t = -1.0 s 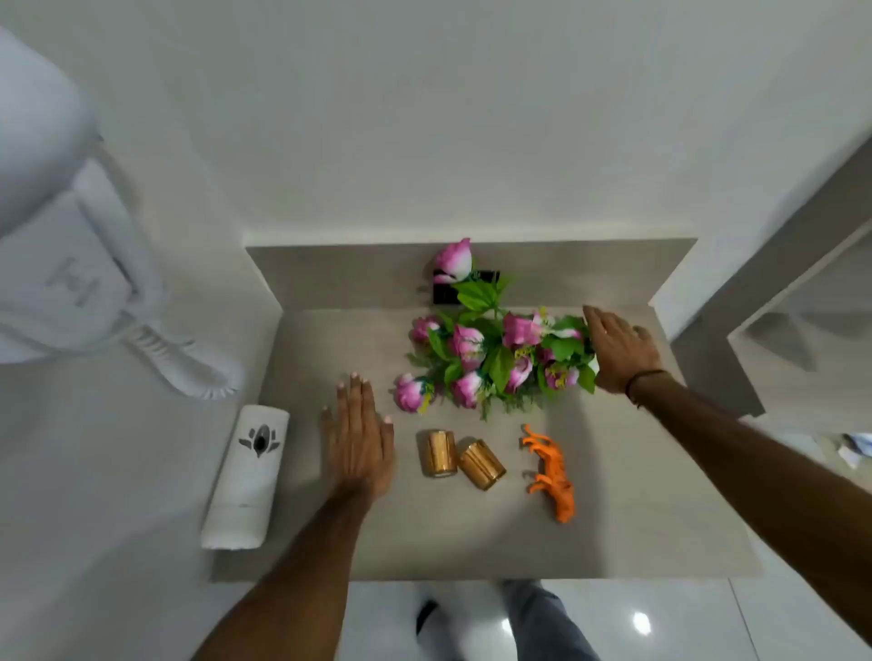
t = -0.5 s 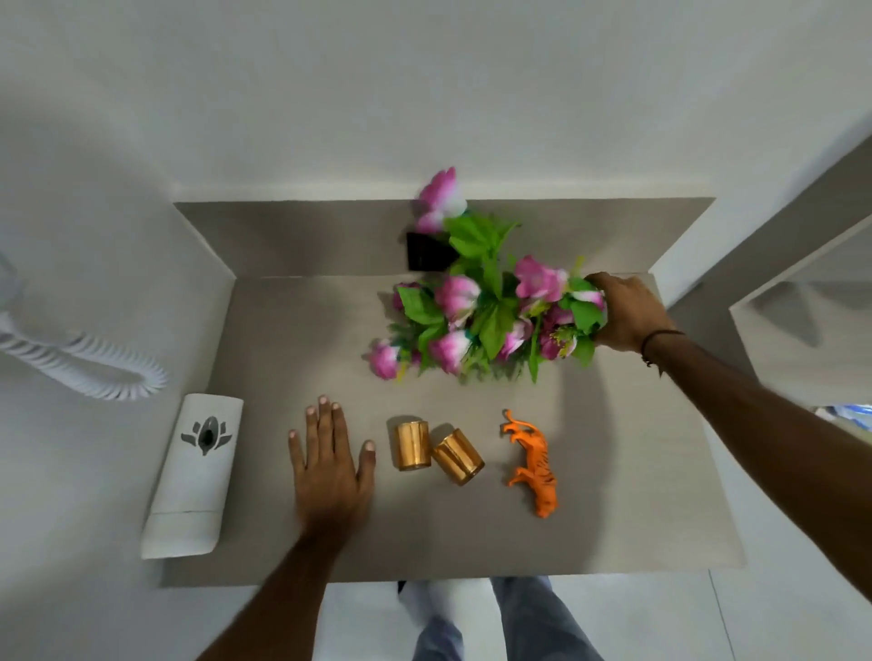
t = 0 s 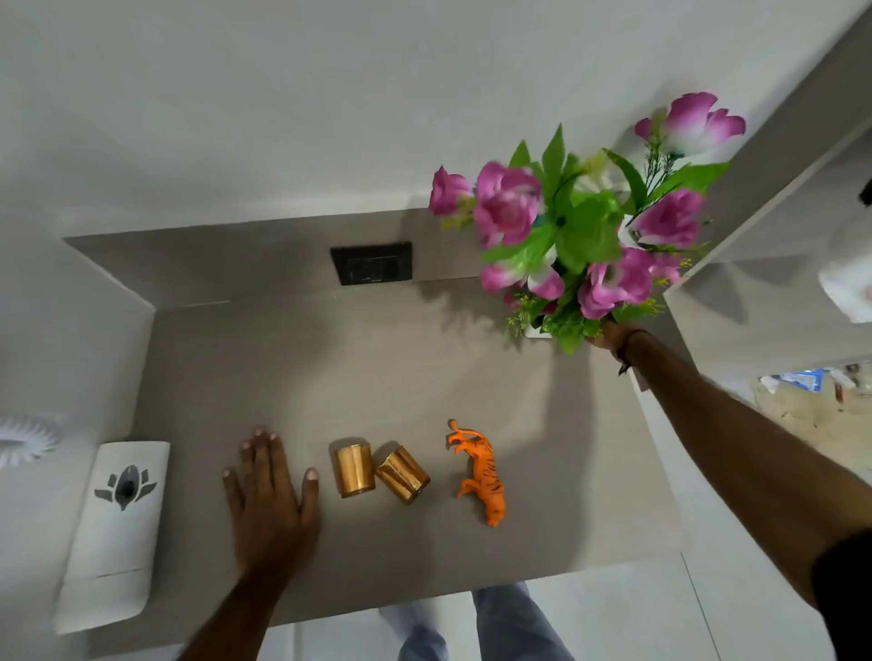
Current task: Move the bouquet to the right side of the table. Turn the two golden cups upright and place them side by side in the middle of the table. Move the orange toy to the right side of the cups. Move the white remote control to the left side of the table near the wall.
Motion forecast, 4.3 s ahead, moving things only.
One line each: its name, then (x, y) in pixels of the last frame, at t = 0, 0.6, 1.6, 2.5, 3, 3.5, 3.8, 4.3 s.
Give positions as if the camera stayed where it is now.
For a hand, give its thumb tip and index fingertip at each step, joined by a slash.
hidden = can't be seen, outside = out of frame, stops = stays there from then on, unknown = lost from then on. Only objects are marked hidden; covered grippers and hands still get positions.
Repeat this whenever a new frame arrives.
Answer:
golden candle cup: (354, 469) (354, 469) (337, 412) stops
golden candle cup: (402, 473) (402, 473) (413, 394) stops
orange toy tiger: (481, 473) (481, 473) (481, 473) (498, 363) (509, 367) stops
white remote-like dispenser with lotus logo: (114, 532) (114, 532) (114, 532) (114, 532) (114, 532) (121, 522) (158, 504) (155, 463)
left hand: (308, 473)/(271, 438) (306, 465)/(291, 456) (356, 433)/(324, 406) (348, 503)/(310, 457) (346, 504)/(310, 459) (162, 537)/(92, 537) (195, 503)/(124, 507) (216, 480)/(137, 476)
right hand: (579, 340)/(587, 326) (424, 466)/(441, 438) (390, 416)/(424, 382) (487, 367)/(507, 367) (414, 494)/(449, 448) (412, 499)/(446, 443) stops

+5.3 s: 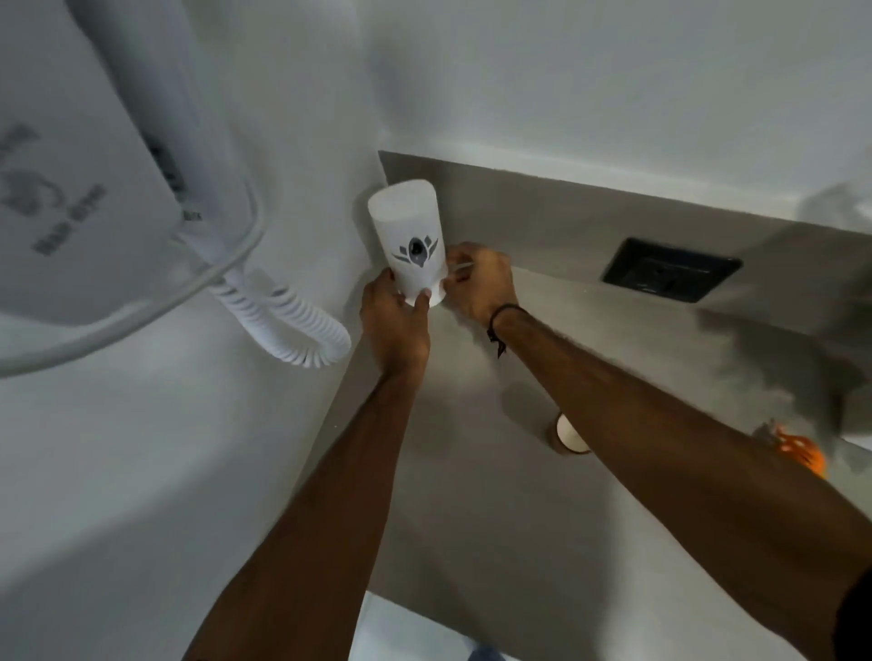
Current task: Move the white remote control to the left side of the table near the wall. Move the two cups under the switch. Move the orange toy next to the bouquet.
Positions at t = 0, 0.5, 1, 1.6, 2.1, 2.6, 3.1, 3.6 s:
golden candle cup: (570, 433) (570, 433) (570, 433) (612, 335) (618, 294) stops
golden candle cup: (668, 449) (668, 449) (668, 449) (699, 356) (695, 313) (702, 318) stops
orange toy tiger: (800, 451) (800, 451) (800, 451) (800, 451) (800, 451) (765, 444) (751, 381) (759, 364)
white remote-like dispenser with lotus logo: (411, 243) (402, 218) stops
left hand: (425, 293)/(400, 277) (416, 277)/(385, 272) (530, 452)/(534, 405) (616, 351)/(594, 324) (618, 311)/(591, 293) (615, 452)/(585, 394) (611, 463)/(584, 400) (608, 461)/(582, 399)
right hand: (455, 284)/(447, 265) (443, 273)/(439, 249) (668, 463)/(691, 403) (670, 374)/(705, 346) (662, 328)/(700, 312) (768, 458)/(812, 431) (782, 403)/(789, 409) (774, 388)/(824, 387)

